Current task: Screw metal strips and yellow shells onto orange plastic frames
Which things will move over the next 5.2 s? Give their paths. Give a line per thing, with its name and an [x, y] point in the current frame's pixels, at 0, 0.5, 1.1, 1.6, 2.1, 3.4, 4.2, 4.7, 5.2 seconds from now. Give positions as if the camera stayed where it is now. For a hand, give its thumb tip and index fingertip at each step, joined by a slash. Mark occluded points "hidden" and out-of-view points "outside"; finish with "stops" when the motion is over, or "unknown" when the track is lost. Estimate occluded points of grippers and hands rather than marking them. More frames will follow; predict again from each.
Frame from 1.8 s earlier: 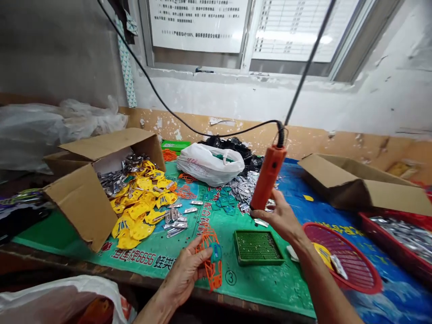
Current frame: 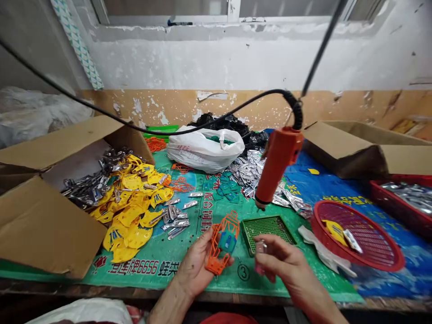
orange plastic frame with teal insert: [223, 243] [222, 239] [232, 239] [232, 231] [240, 239] [241, 245] [245, 250] [241, 256] [238, 265]
silver metal strip: [260, 255] [243, 242] [234, 248] [239, 242] hidden [250, 269] [246, 273] [244, 275] [240, 281]
left hand: [215, 228]/[220, 230] [217, 227]/[223, 229] [226, 230]/[231, 230] [241, 251]/[243, 240] [237, 265]/[255, 249] [239, 268]/[247, 273] [245, 270]/[245, 271] [238, 276]/[237, 283] [243, 289]/[247, 304]
right hand: [260, 250]/[255, 239] [243, 239]/[237, 228] [242, 239]/[238, 246] [240, 247]/[241, 243] [250, 264]/[251, 257] [256, 267]/[246, 261] [260, 272]/[256, 265] [252, 275]/[250, 277] [246, 280]/[251, 287]

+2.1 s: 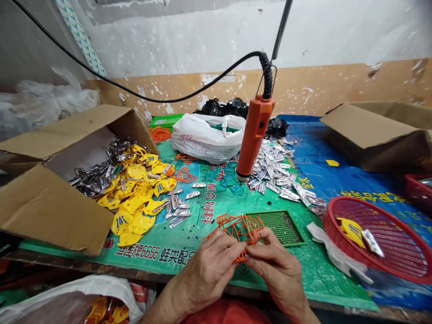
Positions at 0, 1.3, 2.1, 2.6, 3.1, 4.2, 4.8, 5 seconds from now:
orange electric screwdriver: [254, 138] [254, 138] [254, 138] [254, 138] [254, 138] [259, 140] [289, 181] [288, 181]
orange plastic frame with teal insert: [238, 234] [239, 240] [243, 245] [239, 251] [235, 259] [225, 254] stops
silver metal strip: hidden [246, 265] [242, 269] [240, 270] [235, 276] [230, 245] [229, 240] [230, 239]
left hand: [233, 260]/[253, 247] [234, 264]/[244, 269] [240, 266]/[241, 267] [233, 271]/[232, 278] [238, 284]/[241, 300] [236, 248]/[240, 255] [234, 243]/[238, 250] [236, 243]/[236, 251]
right hand: [246, 261]/[247, 254] [253, 264]/[242, 257] [258, 268]/[253, 262] [249, 271]/[246, 273] [241, 277]/[246, 283] [234, 167]/[240, 151] [253, 195]/[260, 197] [252, 197]/[258, 199]

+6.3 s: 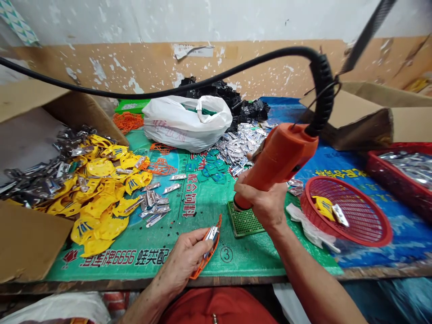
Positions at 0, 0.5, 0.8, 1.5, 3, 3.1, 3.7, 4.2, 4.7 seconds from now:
orange electric screwdriver: [275, 165] [274, 165] [270, 166] [280, 161] [297, 177] [299, 179] [299, 184] [290, 162] [278, 165]
orange plastic frame with teal insert: [209, 248] [210, 247] [210, 248] [211, 248] [210, 255] [210, 255] [208, 260] [206, 245] [206, 241]
left hand: [218, 240]/[215, 250] [218, 238]/[217, 248] [217, 240]/[218, 249] [220, 240]/[225, 237] [224, 243]/[223, 251] [224, 244]/[223, 252] [223, 247]/[224, 253] [218, 237]/[220, 232] [217, 235]/[220, 226]
right hand: [234, 184]/[242, 185] [237, 182]/[244, 182] [235, 184]/[242, 181] [238, 181]/[246, 181] [223, 213]/[232, 211] [222, 215]/[231, 208] [219, 223]/[223, 208] [245, 182]/[252, 181] [239, 181]/[246, 179]

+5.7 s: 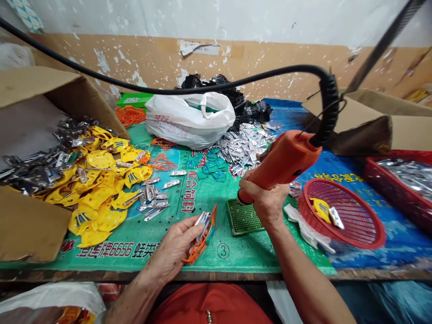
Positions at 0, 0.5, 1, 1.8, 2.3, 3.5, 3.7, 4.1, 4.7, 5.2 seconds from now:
orange electric screwdriver: [280, 165] [292, 164] [292, 169] [290, 170] [285, 171] [296, 179] [295, 179] [295, 181] [301, 183] [291, 191]
orange plastic frame with teal insert: [201, 238] [203, 233] [203, 229] [204, 227] [205, 231] [208, 231] [208, 231] [207, 233] [205, 234] [200, 239]
silver metal strip: [202, 222] [203, 221] [203, 220] [204, 219] [204, 222] [212, 226] [212, 227] [212, 228] [211, 231] [207, 231]
left hand: [209, 226]/[212, 220] [211, 232]/[211, 216] [209, 230]/[208, 217] [208, 229]/[209, 214] [208, 232]/[213, 220] [216, 240]/[221, 226] [217, 240]/[222, 228] [217, 240]/[222, 225] [215, 241]/[222, 229] [213, 241]/[219, 233]
right hand: [240, 181]/[248, 180] [246, 181]/[254, 181] [246, 184]/[253, 184] [244, 185]/[252, 185] [243, 186]/[250, 187] [229, 208]/[240, 205] [227, 206]/[235, 205] [224, 210]/[232, 208] [220, 212]/[231, 211] [213, 218]/[222, 217]

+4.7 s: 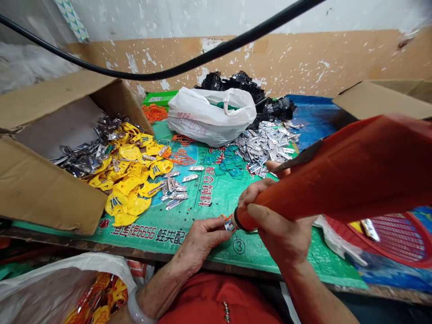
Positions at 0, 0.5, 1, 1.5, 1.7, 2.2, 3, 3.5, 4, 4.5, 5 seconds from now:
orange electric screwdriver: [341, 178] [327, 188] [356, 168] [317, 145] [317, 143] [288, 127] stops
orange plastic frame with teal insert: [223, 227] [218, 231] [215, 225] [213, 217] [210, 216] [202, 207] [211, 239] [177, 236] [172, 220] [193, 219] [208, 219]
silver metal strip: [229, 224] [225, 224] [222, 213] [212, 207] [212, 207] [197, 198] hidden hidden hidden hidden hidden
silver metal strip: hidden hidden hidden hidden hidden hidden hidden [175, 199] [189, 198] [217, 213] [215, 215]
left hand: [233, 234]/[240, 224] [232, 234]/[236, 227] [220, 220]/[218, 217] [207, 212]/[204, 214] [209, 216]/[205, 214] [190, 206]/[190, 208] [223, 244]/[211, 203] [175, 227]/[175, 215] [169, 212]/[171, 204] [194, 207]/[192, 199] [213, 210]/[203, 202]
right hand: [245, 204]/[257, 204] [237, 210]/[246, 209] [248, 197]/[258, 198] [260, 165]/[269, 165] [261, 164]/[270, 165] [257, 187]/[270, 168] [195, 216]/[192, 216] [178, 202]/[179, 203] [185, 204]/[191, 205] [217, 217]/[220, 206] [217, 214]/[221, 207]

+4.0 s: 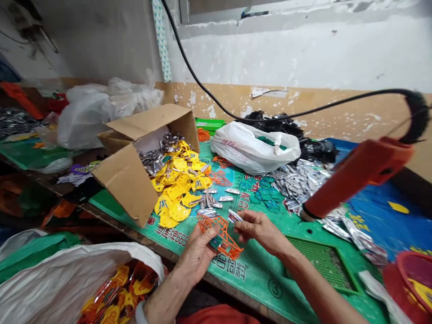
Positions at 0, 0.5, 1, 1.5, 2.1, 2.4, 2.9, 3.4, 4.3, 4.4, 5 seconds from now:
orange plastic frame with teal insert: [219, 234] [240, 239] [253, 244] [254, 238] [263, 244] [270, 244] [274, 243] [276, 241] [279, 237] [280, 238] [284, 245]
silver metal strip: [236, 218] [266, 240] [263, 241] [274, 240] [269, 245] [271, 247] [267, 248] [267, 253] [272, 250] [273, 251] [283, 264]
left hand: [220, 225]/[217, 219] [245, 227]/[237, 219] [260, 235]/[247, 225] [259, 236]/[244, 222] [271, 255]/[257, 233] [258, 252]/[250, 221] [266, 246]/[270, 253] [271, 259]/[276, 251] [270, 252]/[277, 245] [272, 252]/[276, 245] [278, 268]/[283, 263]
right hand: [233, 222]/[234, 224] [268, 244]/[268, 234] [266, 241]/[267, 235] [274, 243]/[270, 239] [273, 246]/[267, 241] [270, 251]/[266, 245] [274, 249]/[279, 245] [287, 262]/[288, 256] [283, 258]/[281, 251] [284, 258]/[283, 259] [301, 269]/[296, 266]

